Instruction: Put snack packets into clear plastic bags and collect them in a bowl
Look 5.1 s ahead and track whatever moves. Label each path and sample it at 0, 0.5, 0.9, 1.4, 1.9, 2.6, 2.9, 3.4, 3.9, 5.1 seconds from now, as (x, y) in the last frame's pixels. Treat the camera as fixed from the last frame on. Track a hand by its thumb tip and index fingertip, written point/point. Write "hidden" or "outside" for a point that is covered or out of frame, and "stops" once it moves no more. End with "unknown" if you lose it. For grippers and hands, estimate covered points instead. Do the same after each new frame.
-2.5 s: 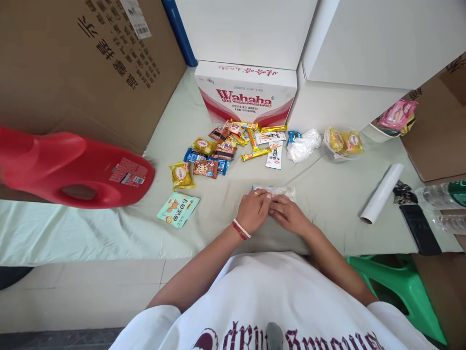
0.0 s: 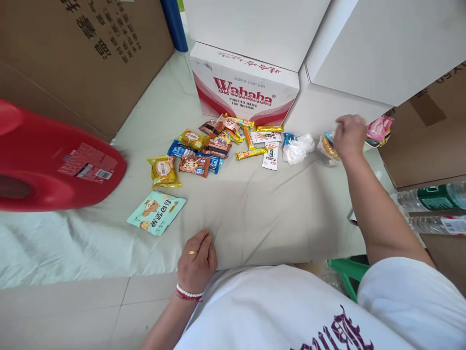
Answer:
light blue snack packet in clear plastic: (331, 137) (340, 140) stops
clear plastic bag: hidden (306, 150) (281, 206) (276, 215) (273, 214) (276, 215) (272, 213) (269, 219) (273, 206) (275, 216)
left hand: (210, 244)/(215, 235) (209, 246)/(214, 239) (264, 221)/(264, 224) (274, 221)/(266, 222) (263, 218)/(260, 219) (264, 209)/(260, 211) (256, 217)/(245, 214) (258, 228)/(256, 229) (289, 208)/(284, 208) (268, 199)/(259, 201)
right hand: (335, 131)/(329, 126) (303, 162)/(303, 162) (286, 213)/(285, 214) (290, 220)/(288, 222) (292, 227)/(288, 228) (287, 205)/(283, 207) (297, 202)/(297, 204) (288, 207)/(288, 202) (288, 210)/(284, 207) (305, 197)/(301, 200)

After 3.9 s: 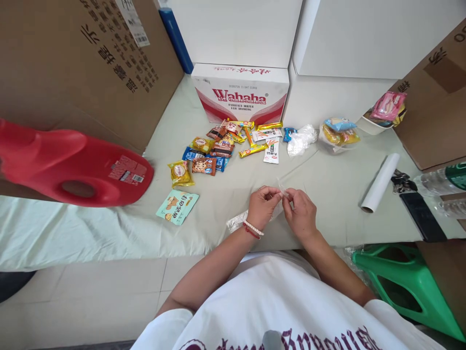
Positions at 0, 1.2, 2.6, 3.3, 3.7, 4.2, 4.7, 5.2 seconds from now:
clear plastic bag: (271, 194) (271, 202) (280, 193) (274, 200) (269, 201) (267, 195) (268, 195) (268, 204)
left hand: (285, 194)/(281, 195) (260, 185)/(255, 189) (283, 201)/(281, 204) (262, 193)/(255, 196) (255, 206)/(257, 202) (284, 220)/(286, 221) (282, 219)/(284, 222) (249, 202)/(246, 206)
right hand: (286, 197)/(283, 195) (299, 182)/(297, 186) (299, 164)/(301, 168) (286, 198)/(287, 198) (287, 202)/(289, 205) (289, 206)/(290, 203) (290, 210)/(289, 220) (289, 216)/(291, 223)

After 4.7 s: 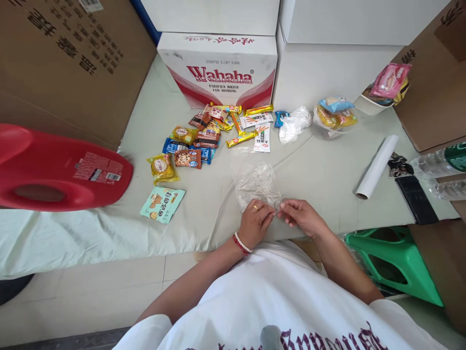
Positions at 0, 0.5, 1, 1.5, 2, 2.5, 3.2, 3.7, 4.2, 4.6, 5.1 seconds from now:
clear plastic bag: (258, 188) (258, 198) (249, 192) (230, 193) (243, 190) (241, 193) (235, 199) (236, 208) (233, 205) stops
brown snack packet with dark stripe: (208, 138) (208, 138) (208, 138) (208, 138) (208, 138) (208, 138) (216, 136) (226, 161) (236, 187) (236, 188) (231, 191)
brown snack packet with nut picture: (188, 158) (188, 158) (188, 158) (188, 158) (188, 158) (188, 158) (188, 158) (184, 158) (232, 193) (230, 192) (226, 194)
left hand: (274, 211)/(276, 214) (237, 197)/(235, 200) (202, 203)/(215, 197) (187, 198)/(194, 207) (226, 194)/(223, 179) (217, 198)/(214, 179) (221, 211)/(220, 192) (221, 215)/(220, 196) (221, 205)/(219, 188) (214, 206)/(212, 189) (215, 205)/(212, 188)
right hand: (281, 203)/(281, 212) (281, 209)/(283, 215) (276, 179)/(275, 175) (266, 169)/(266, 174) (266, 169)/(265, 174) (273, 172)/(276, 176) (217, 146)/(217, 135) (193, 161)/(190, 152) (243, 197)/(236, 180) (238, 196)/(233, 181) (237, 196)/(229, 183)

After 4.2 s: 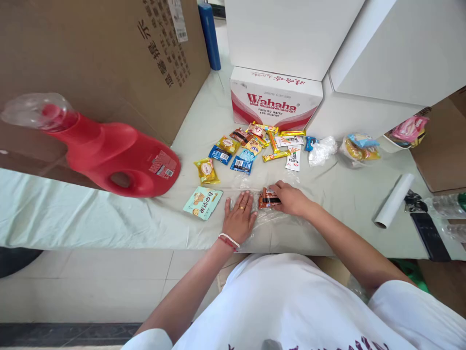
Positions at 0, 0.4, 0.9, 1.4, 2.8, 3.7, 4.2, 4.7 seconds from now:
clear plastic bag: (266, 214) (263, 211) (264, 215) (267, 211) (250, 200) (251, 196) (257, 198) (274, 198)
brown snack packet with dark stripe: (269, 198) (269, 199) (265, 201) (271, 201) (265, 199) (270, 205) (259, 201) (262, 201)
left hand: (255, 212)/(254, 196) (249, 212)/(247, 196) (249, 211)/(248, 195) (250, 251)/(253, 220) (248, 221)/(249, 214) (266, 205)/(270, 199) (230, 189)/(221, 184) (262, 199)/(265, 197)
right hand: (275, 208)/(270, 192) (272, 206)/(268, 192) (271, 207)/(265, 193) (295, 233)/(289, 224) (267, 194)/(262, 193) (271, 196)/(268, 199) (269, 209)/(255, 202) (268, 211)/(257, 211)

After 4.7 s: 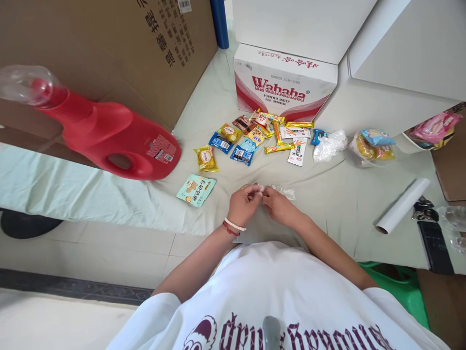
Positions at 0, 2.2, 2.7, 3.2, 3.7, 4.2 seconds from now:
clear plastic bag: (271, 192) (273, 189) (390, 152) (379, 149) (383, 150) (388, 151)
brown snack packet with dark stripe: (258, 193) (273, 189) (391, 152) (379, 149) (384, 150) (390, 151)
left hand: (258, 192)/(261, 190) (267, 195)/(268, 194) (235, 216)/(236, 212) (236, 216)/(240, 212) (237, 216)/(240, 212) (233, 218)/(239, 215)
right hand: (263, 205)/(252, 203) (272, 198)/(271, 183) (411, 149)/(397, 141) (391, 137)/(387, 136) (370, 145)/(370, 131) (324, 159)/(324, 161)

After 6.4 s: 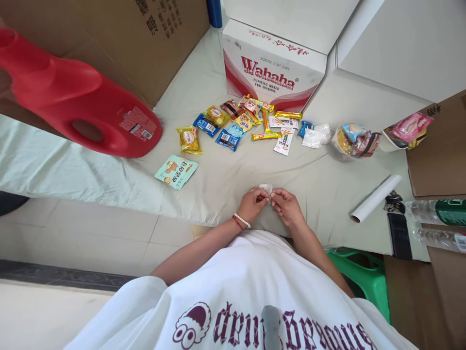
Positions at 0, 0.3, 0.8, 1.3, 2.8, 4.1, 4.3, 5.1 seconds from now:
clear plastic bag: (267, 191) (269, 196) (267, 190) (253, 194) (269, 195) (282, 197) (278, 199) (276, 195)
left hand: (271, 199)/(268, 199) (260, 198)/(256, 199) (251, 191)/(246, 193) (242, 184)/(237, 186) (270, 190)/(262, 184) (258, 182)/(253, 187) (271, 190)/(265, 193) (247, 180)/(244, 183)
right hand: (271, 194)/(273, 195) (279, 194)/(281, 196) (284, 195)/(285, 183) (268, 197)/(266, 192) (281, 195)/(279, 198) (288, 185)/(285, 187) (284, 186)/(282, 188) (300, 182)/(300, 181)

